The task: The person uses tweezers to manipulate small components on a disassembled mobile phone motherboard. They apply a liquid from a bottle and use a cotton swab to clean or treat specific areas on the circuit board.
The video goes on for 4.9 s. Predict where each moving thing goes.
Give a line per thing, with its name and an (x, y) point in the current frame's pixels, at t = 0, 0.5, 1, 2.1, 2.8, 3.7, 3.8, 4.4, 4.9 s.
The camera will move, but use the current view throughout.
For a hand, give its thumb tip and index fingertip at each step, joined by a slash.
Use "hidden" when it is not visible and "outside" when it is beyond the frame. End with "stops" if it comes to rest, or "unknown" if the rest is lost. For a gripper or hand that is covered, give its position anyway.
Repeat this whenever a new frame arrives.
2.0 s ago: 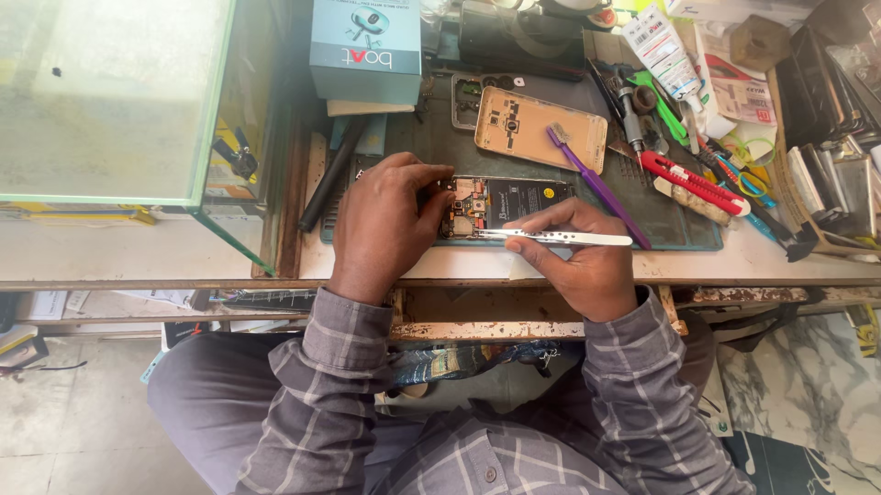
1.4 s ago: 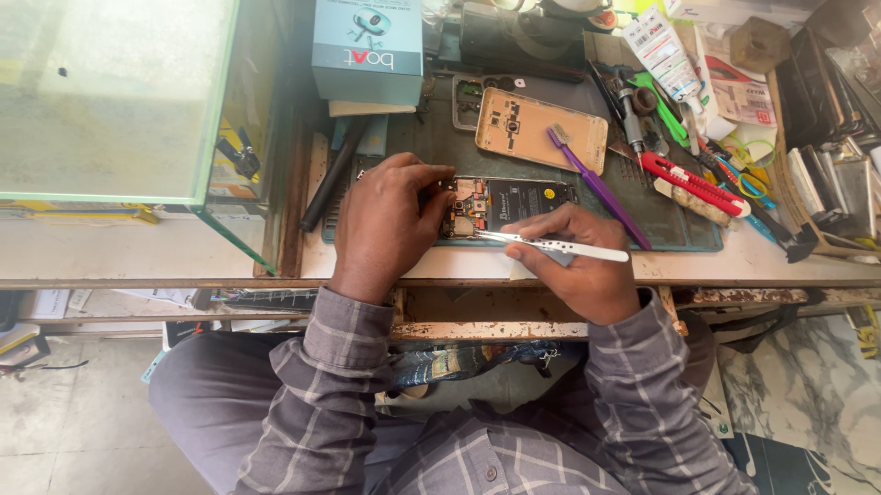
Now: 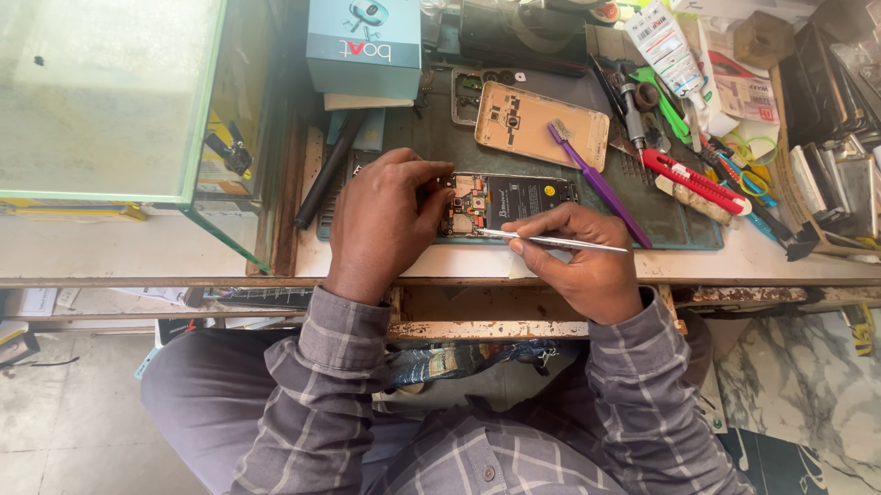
left hand: (448, 193)/(446, 172) (448, 193)/(447, 173) (447, 194)/(448, 173) (462, 209)/(446, 173) (446, 195)/(450, 172) stops

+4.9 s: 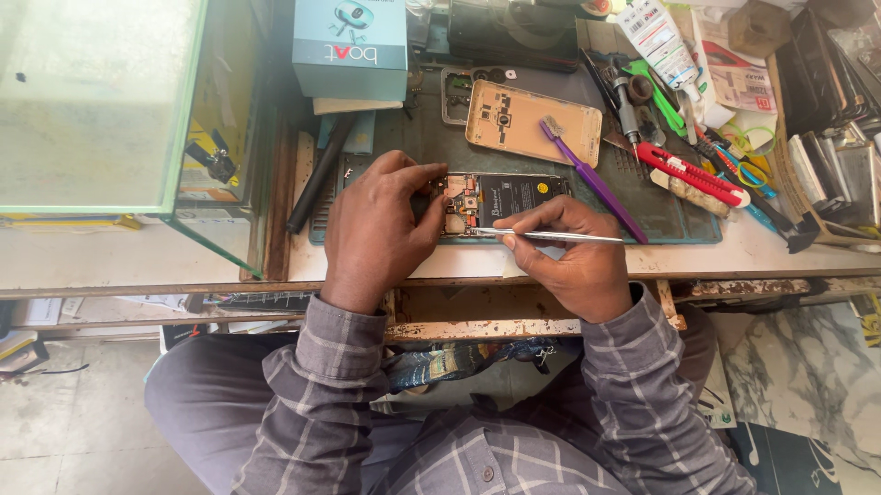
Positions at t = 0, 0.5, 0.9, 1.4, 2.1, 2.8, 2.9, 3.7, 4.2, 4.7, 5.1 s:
left hand: (440, 197)/(441, 171) (440, 196)/(442, 173) (438, 196)/(442, 172) (417, 186)/(424, 144) (430, 190)/(425, 165) (430, 190)/(426, 170) (431, 191)/(427, 169) (431, 191)/(427, 170) (446, 194)/(430, 168) stops
right hand: (508, 239)/(518, 230) (510, 239)/(520, 230) (509, 237)/(519, 228) (519, 236)/(532, 221) (515, 228)/(529, 214) (509, 235)/(514, 226) (507, 235)/(513, 226) (505, 234)/(509, 224) (504, 229)/(512, 212) (501, 226)/(504, 212) (501, 220)/(502, 205)

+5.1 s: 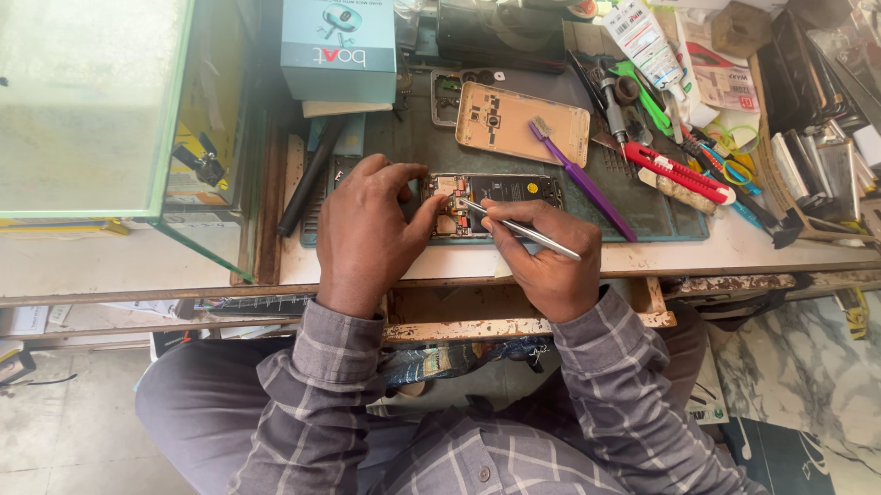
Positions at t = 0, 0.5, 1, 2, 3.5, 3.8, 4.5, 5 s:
metal tweezers: (523, 230) (534, 226) (528, 238) (530, 239) (528, 239) (527, 238) (524, 238) (547, 240)
right hand: (492, 223)/(492, 209) (501, 219)/(507, 204) (498, 231)/(503, 219) (499, 228)/(503, 218) (497, 227)/(500, 217) (497, 228)/(502, 217) (495, 228)/(500, 217) (512, 231)/(526, 218)

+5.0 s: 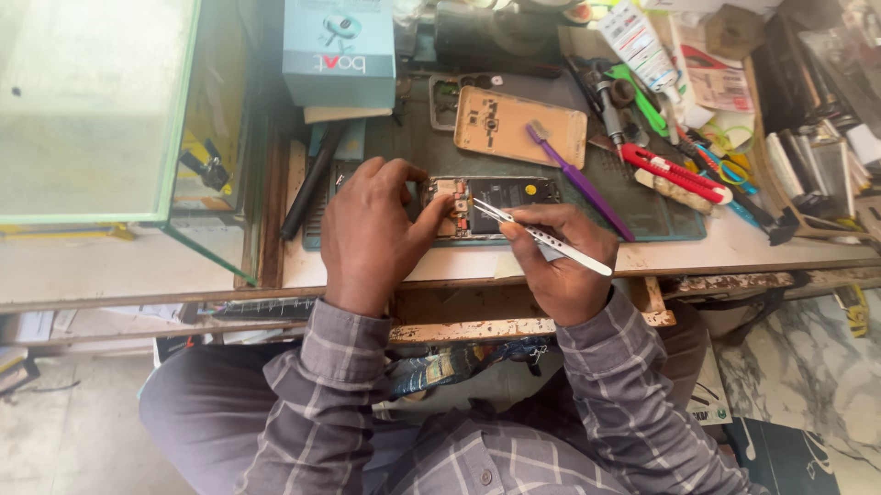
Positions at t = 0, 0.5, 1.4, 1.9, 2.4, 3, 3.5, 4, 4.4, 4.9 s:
metal tweezers: (542, 237) (637, 214) (635, 196) (635, 196) (635, 196) (635, 196) (635, 196) (635, 196) (635, 196) (636, 208)
clear plastic bottle with white nozzle: hidden outside outside outside outside (511, 315) (722, 198) outside outside hidden
right hand: (508, 229)/(521, 215) (611, 206)/(615, 189) (629, 249)/(647, 191) outside (847, 143)/outside (471, 286)/(475, 176) (682, 214)/(798, 95) outside (703, 141)/(729, 117) (628, 199)/(633, 174)

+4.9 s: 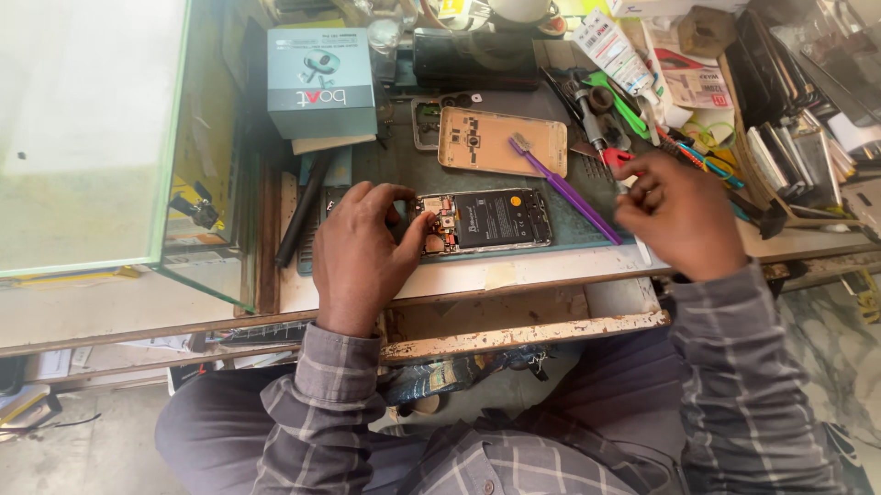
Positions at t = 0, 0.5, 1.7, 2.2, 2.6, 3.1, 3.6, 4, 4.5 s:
metal tweezers: (629, 213) (595, 189) (511, 237) (508, 236) (512, 238) (508, 238) stops
right hand: (621, 204)/(624, 180) (548, 198)/(546, 174) (474, 231)/(479, 225) (471, 229)/(477, 224) stops

